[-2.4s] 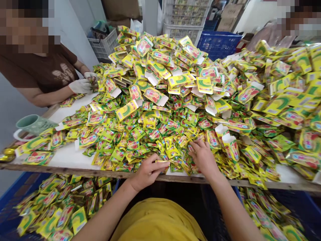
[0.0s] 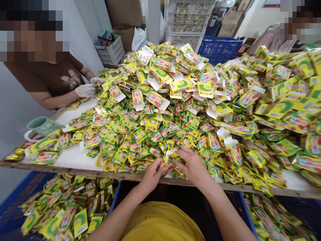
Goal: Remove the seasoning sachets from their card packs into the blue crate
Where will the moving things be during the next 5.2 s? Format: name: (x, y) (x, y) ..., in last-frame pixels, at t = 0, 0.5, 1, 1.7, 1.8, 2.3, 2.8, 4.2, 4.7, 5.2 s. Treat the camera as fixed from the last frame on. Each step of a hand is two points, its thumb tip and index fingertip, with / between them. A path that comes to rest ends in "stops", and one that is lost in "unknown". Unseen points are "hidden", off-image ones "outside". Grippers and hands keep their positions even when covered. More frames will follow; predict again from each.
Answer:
yellow card pack: (166, 161) (163, 163) (164, 160) (167, 166) (167, 168) (162, 160) (166, 167) (58, 210) hidden hidden
yellow-green seasoning sachets: (174, 157) (166, 158) hidden hidden hidden hidden hidden hidden hidden hidden
yellow-green seasoning sachets: hidden hidden hidden hidden hidden hidden hidden (189, 144) (181, 155) (171, 148)
left hand: (168, 166)/(166, 167) (170, 166)/(169, 163) (167, 165)/(169, 160) (163, 165)/(168, 162) (165, 168)/(167, 163) (163, 161)/(164, 155) (164, 170)/(168, 165) (66, 203)/(66, 207) (162, 151)/(167, 151) (155, 133)/(159, 132)
right hand: (175, 159)/(172, 157) (167, 161)/(162, 155) (170, 159)/(165, 156) (173, 167)/(170, 164) (171, 169)/(170, 165) (167, 159)/(166, 157) (170, 166)/(169, 167) (185, 149)/(184, 146) (181, 161)/(181, 155) (170, 153)/(172, 145)

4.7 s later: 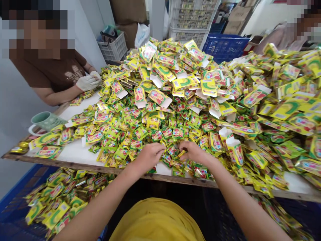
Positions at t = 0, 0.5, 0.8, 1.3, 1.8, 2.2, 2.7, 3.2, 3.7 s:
yellow card pack: (160, 98) (160, 98) (161, 97) (176, 151) (174, 159) (168, 158) (165, 160) stops
yellow-green seasoning sachets: (183, 153) (172, 147) (173, 150) (197, 140) (181, 155) (172, 154) hidden hidden hidden
left hand: (163, 149)/(169, 150) (157, 131)/(161, 130) (157, 101)/(166, 91) (174, 160)/(172, 147) (180, 167)/(173, 154) (171, 162)/(168, 158) (169, 164)/(169, 161) (162, 159)/(164, 153) (165, 157)/(167, 156)
right hand: (181, 159)/(182, 153) (171, 152)/(174, 143) (173, 154)/(170, 150) (193, 140)/(196, 135) (180, 157)/(176, 154) (171, 156)/(169, 152) (168, 160)/(166, 158) (169, 157)/(165, 154) (167, 157)/(167, 156)

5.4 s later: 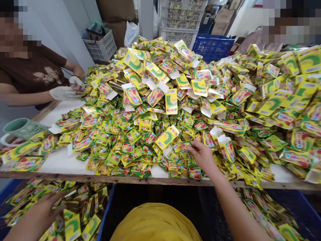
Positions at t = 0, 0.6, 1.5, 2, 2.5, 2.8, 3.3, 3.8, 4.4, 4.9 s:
yellow card pack: (167, 137) (169, 136) (166, 160) (162, 159) (162, 163) (161, 166) (161, 166) (164, 168) (97, 217) hidden
yellow-green seasoning sachets: (189, 146) (173, 150) (174, 155) hidden hidden hidden hidden hidden hidden hidden
yellow-green seasoning sachets: hidden hidden hidden hidden hidden hidden hidden hidden (195, 150) (196, 172)
right hand: (189, 146)/(189, 143) (173, 149)/(173, 149) (173, 156)/(170, 156) (163, 161)/(163, 164) (168, 161)/(166, 159) (164, 165)/(160, 161) (163, 163)/(162, 161) (171, 171)/(165, 165) (191, 148)/(200, 146) (194, 169)/(198, 169)

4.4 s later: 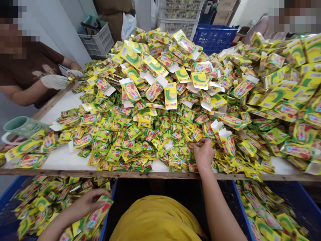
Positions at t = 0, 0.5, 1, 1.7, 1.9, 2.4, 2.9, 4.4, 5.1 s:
yellow card pack: (171, 96) (171, 96) (171, 94) (161, 155) (158, 162) (168, 161) (159, 163) (162, 158) (158, 156)
yellow-green seasoning sachets: (195, 145) (196, 166) (193, 164) (190, 164) (189, 163) (188, 163) (183, 164) (164, 154) hidden
left hand: (107, 203)/(109, 200) (125, 194)/(128, 194) (167, 110)/(167, 107) (162, 156)/(161, 152) (158, 164)/(163, 157) (166, 161)/(178, 158) (147, 130)/(153, 137) (166, 163)/(166, 156) (161, 160)/(163, 155)
right hand: (191, 143)/(200, 140) (194, 163)/(198, 163) (195, 164)/(200, 164) (190, 161)/(192, 162) (190, 162)/(193, 163) (187, 164)/(187, 157) (183, 165)/(182, 160) (172, 159)/(162, 157) (165, 155)/(158, 155)

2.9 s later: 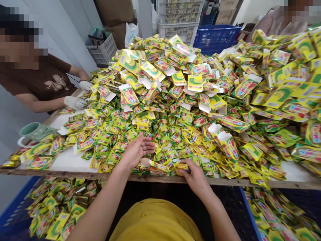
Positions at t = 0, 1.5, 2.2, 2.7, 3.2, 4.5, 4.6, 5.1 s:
yellow card pack: (154, 167) (159, 162) (156, 159) (158, 163) (158, 166) (159, 169) (159, 169) (151, 168)
yellow-green seasoning sachets: (182, 167) (160, 158) hidden hidden hidden hidden hidden hidden
yellow-green seasoning sachets: hidden hidden hidden hidden hidden (194, 137) (194, 139) (195, 164)
left hand: (143, 134)/(150, 140) (163, 167)/(163, 159) (157, 164)/(159, 158) (160, 170)/(161, 164) (156, 165)/(162, 161) (160, 176)/(170, 169) (162, 176)/(170, 168) (149, 172)/(156, 164)
right hand: (181, 169)/(180, 164) (168, 162)/(158, 160) (161, 159)/(154, 158) (155, 170)/(155, 169) (161, 166)/(160, 164) (195, 137)/(196, 133) (195, 137)/(196, 134) (192, 160)/(198, 160)

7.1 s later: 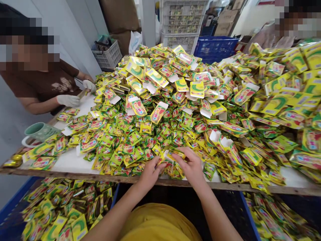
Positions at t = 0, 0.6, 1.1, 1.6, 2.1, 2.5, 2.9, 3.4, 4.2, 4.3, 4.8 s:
yellow card pack: (165, 160) (162, 165) (162, 169) (156, 165) (156, 171) (155, 167) (99, 212) hidden hidden hidden hidden
yellow card pack: hidden hidden hidden hidden hidden hidden hidden hidden (181, 158) (173, 161) (166, 163)
yellow card pack: hidden hidden hidden hidden hidden hidden hidden hidden (178, 134) (173, 136) (172, 144)
yellow-green seasoning sachets: (177, 156) (166, 160) hidden hidden hidden hidden hidden hidden hidden hidden hidden
yellow-green seasoning sachets: hidden hidden hidden hidden hidden (201, 168) (210, 172) (204, 179) (216, 167) (198, 156) (170, 159)
left hand: (165, 163)/(162, 166) (165, 169)/(166, 163) (158, 170)/(163, 166) (154, 161)/(155, 156) (156, 175)/(162, 169) (155, 173)/(162, 164) (106, 202)/(111, 197) (135, 181)/(139, 179) (184, 157)/(184, 134) (174, 161)/(172, 135) (170, 169)/(163, 147)
right hand: (175, 155)/(175, 152) (168, 159)/(165, 161) (162, 168)/(161, 168) (158, 161)/(158, 159) (190, 163)/(185, 156) (199, 168)/(203, 165) (209, 173)/(209, 166) (205, 181)/(202, 179) (213, 168)/(213, 163) (195, 157)/(196, 152) (172, 162)/(167, 160)

